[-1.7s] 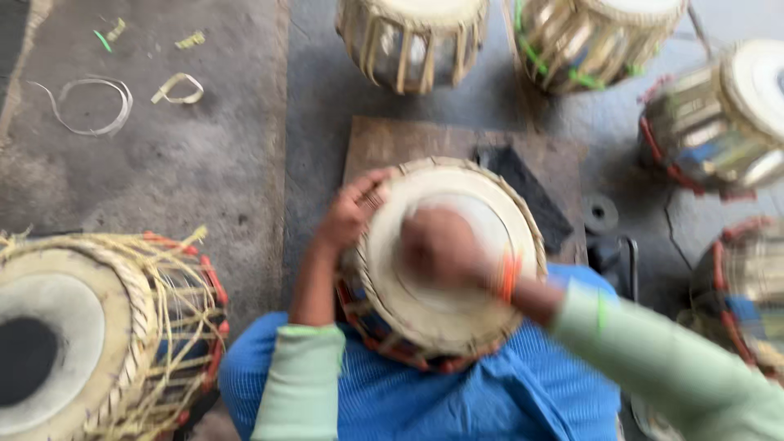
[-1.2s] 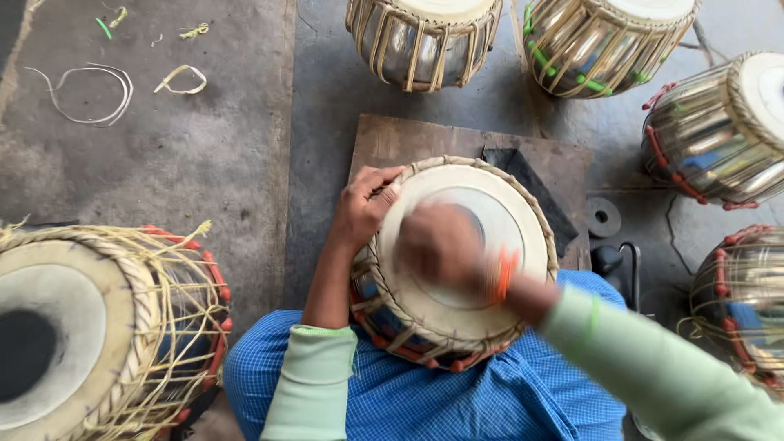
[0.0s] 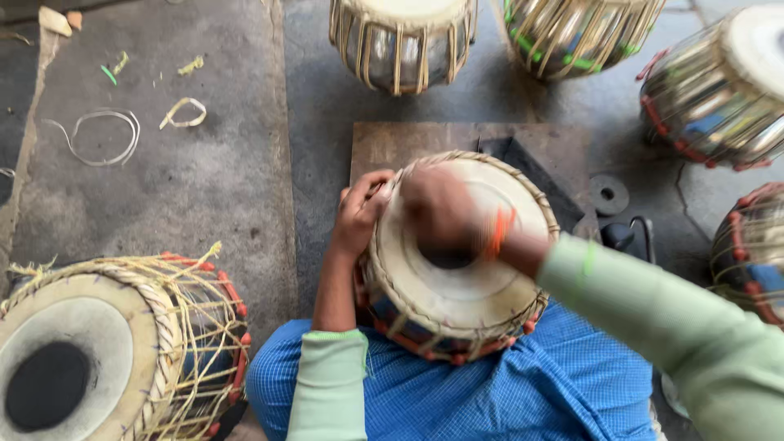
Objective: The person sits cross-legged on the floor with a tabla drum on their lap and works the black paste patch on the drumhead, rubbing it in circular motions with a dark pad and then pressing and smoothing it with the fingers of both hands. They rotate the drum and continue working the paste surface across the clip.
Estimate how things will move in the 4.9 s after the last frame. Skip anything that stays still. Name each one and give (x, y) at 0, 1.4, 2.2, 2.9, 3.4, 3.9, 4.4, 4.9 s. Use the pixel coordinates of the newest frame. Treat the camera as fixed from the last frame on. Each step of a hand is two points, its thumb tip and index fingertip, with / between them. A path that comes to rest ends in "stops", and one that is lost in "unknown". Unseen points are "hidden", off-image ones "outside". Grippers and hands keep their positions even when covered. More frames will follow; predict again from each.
left hand: (386, 184)/(392, 172) (392, 184)/(389, 178) (408, 207)/(389, 171) (399, 194)/(377, 188) (414, 194)/(392, 160) (419, 200)/(393, 168) (400, 209)/(368, 179) (413, 218)/(391, 178)
right hand: (407, 240)/(413, 233) (438, 246)/(456, 243) (442, 282)/(456, 272) (449, 259)/(466, 259) (446, 296)/(454, 285) (464, 253)/(469, 233) (446, 269)/(451, 253) (453, 282)/(463, 276)

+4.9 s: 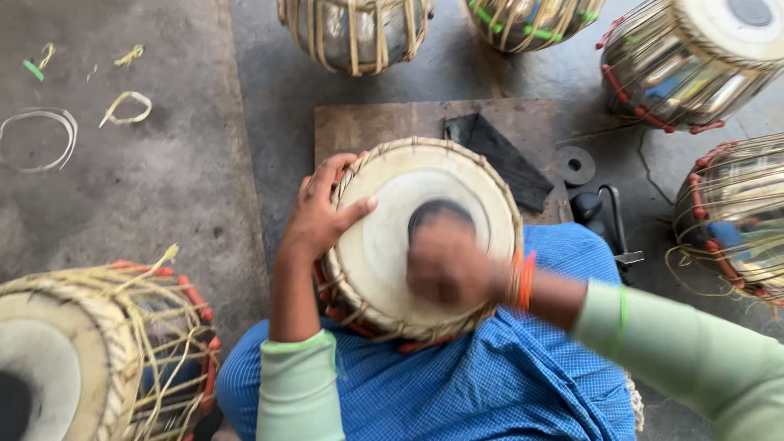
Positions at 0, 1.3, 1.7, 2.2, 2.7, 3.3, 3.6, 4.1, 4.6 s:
left hand: (374, 203)/(348, 162) (370, 190)/(352, 151) (365, 185)/(352, 151) (361, 185)/(348, 154) (355, 183)/(342, 158) (353, 181)/(344, 161) stops
right hand: (419, 266)/(428, 259) (379, 226)/(385, 207) (397, 211)/(402, 199) (391, 248)/(401, 236) (387, 214)/(401, 204) (388, 251)/(402, 240) (382, 248)/(397, 238) (387, 219)/(405, 211) (388, 232)/(404, 226)

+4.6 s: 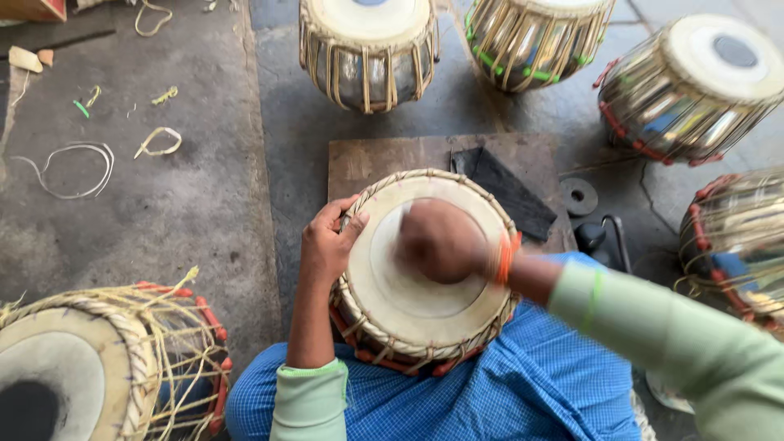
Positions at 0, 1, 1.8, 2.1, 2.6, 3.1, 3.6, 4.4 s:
left hand: (366, 212)/(356, 197) (387, 231)/(355, 198) (382, 232)/(355, 203) (381, 228)/(356, 201) (383, 226)/(356, 198) (384, 227)/(356, 198) (382, 226)/(354, 200) (377, 225)/(354, 201)
right hand: (403, 261)/(419, 254) (407, 243)/(430, 240) (384, 264)/(394, 254) (386, 267)/(403, 254) (407, 242)/(426, 236) (435, 262)/(446, 254) (435, 251)/(458, 247) (419, 263)/(442, 258)

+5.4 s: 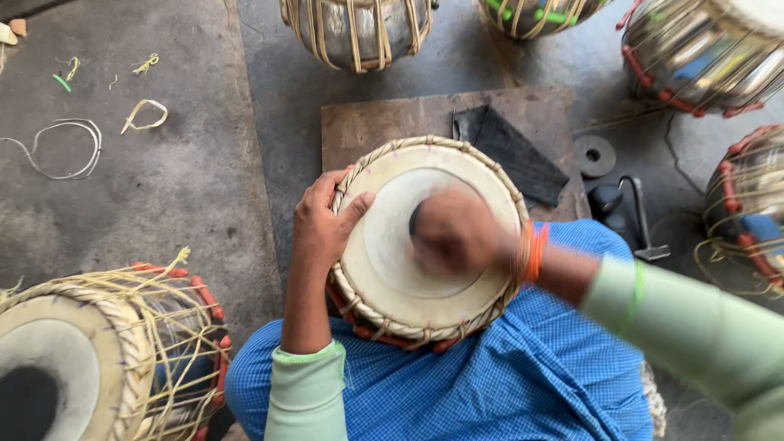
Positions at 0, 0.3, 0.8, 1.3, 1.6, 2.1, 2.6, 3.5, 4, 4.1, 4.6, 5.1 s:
left hand: (373, 193)/(349, 171) (373, 194)/(351, 171) (372, 191)/(350, 169) (371, 192)/(348, 171) (370, 191)/(348, 169) (370, 193)/(349, 172) (368, 191)/(349, 172) (302, 364)/(262, 353) outside (305, 422)/(245, 384) (374, 192)/(355, 162) (372, 195)/(353, 168)
right hand: (414, 242)/(435, 231) (422, 247)/(446, 237) (419, 227)/(450, 221) (416, 231)/(437, 224) (409, 222)/(430, 214) (399, 235)/(418, 226) (393, 245)/(405, 237) (400, 253)/(408, 247) (395, 216)/(412, 211) (399, 247)/(407, 232) (401, 296)/(408, 273) (400, 224)/(406, 214)

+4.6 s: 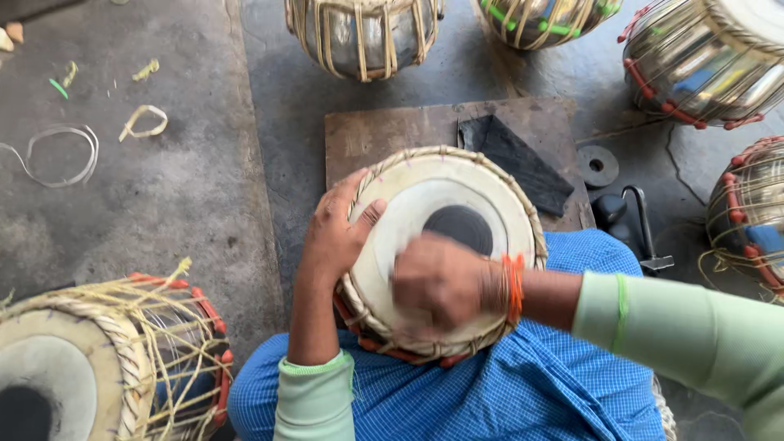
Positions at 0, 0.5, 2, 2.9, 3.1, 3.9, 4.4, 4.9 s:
tabla drum with black center patch, braided rim and red base ring: (440, 254) (436, 254) (419, 231) (417, 242) (413, 244) (402, 237) (409, 235) (407, 242)
left hand: (381, 203)/(361, 172) (379, 205)/(358, 178) (431, 173)/(423, 180) (458, 199)/(454, 194) (435, 168)/(422, 168) (431, 164)/(418, 168) (441, 175)/(438, 161) (460, 171)/(443, 161)
right hand: (410, 310)/(417, 286) (407, 235)/(414, 226) (446, 144)/(433, 130) (424, 146)/(407, 139) (423, 146)/(407, 136) (479, 182)/(470, 153) (473, 167)/(456, 144) (471, 173)/(456, 151)

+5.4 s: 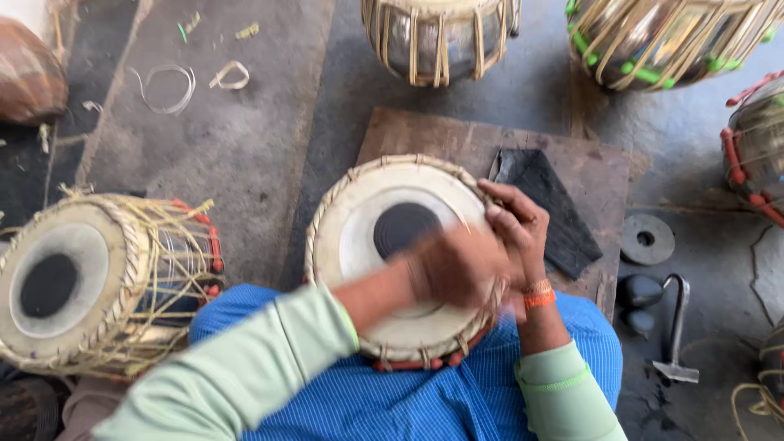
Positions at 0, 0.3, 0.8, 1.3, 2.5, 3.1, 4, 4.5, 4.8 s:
tabla drum with black center patch, braided rim and red base ring: (403, 260) (407, 259) (407, 254) (421, 246) (407, 256) (404, 261) (398, 264) (406, 258) (403, 259)
left hand: (481, 213)/(476, 195) (484, 208)/(481, 204) (457, 259)/(440, 265) (425, 178)/(411, 180) (434, 205)/(420, 183) (445, 196)/(431, 173) (459, 215)/(457, 206) (466, 197)/(461, 181) (473, 219)/(473, 203)
right hand: (492, 214)/(481, 186) (492, 202)/(478, 177) (499, 230)/(505, 197) (510, 214)/(508, 181) (496, 219)/(492, 182) (491, 225)/(487, 188) (489, 226)/(483, 190) (488, 249)/(494, 213) (491, 249)/(497, 214)

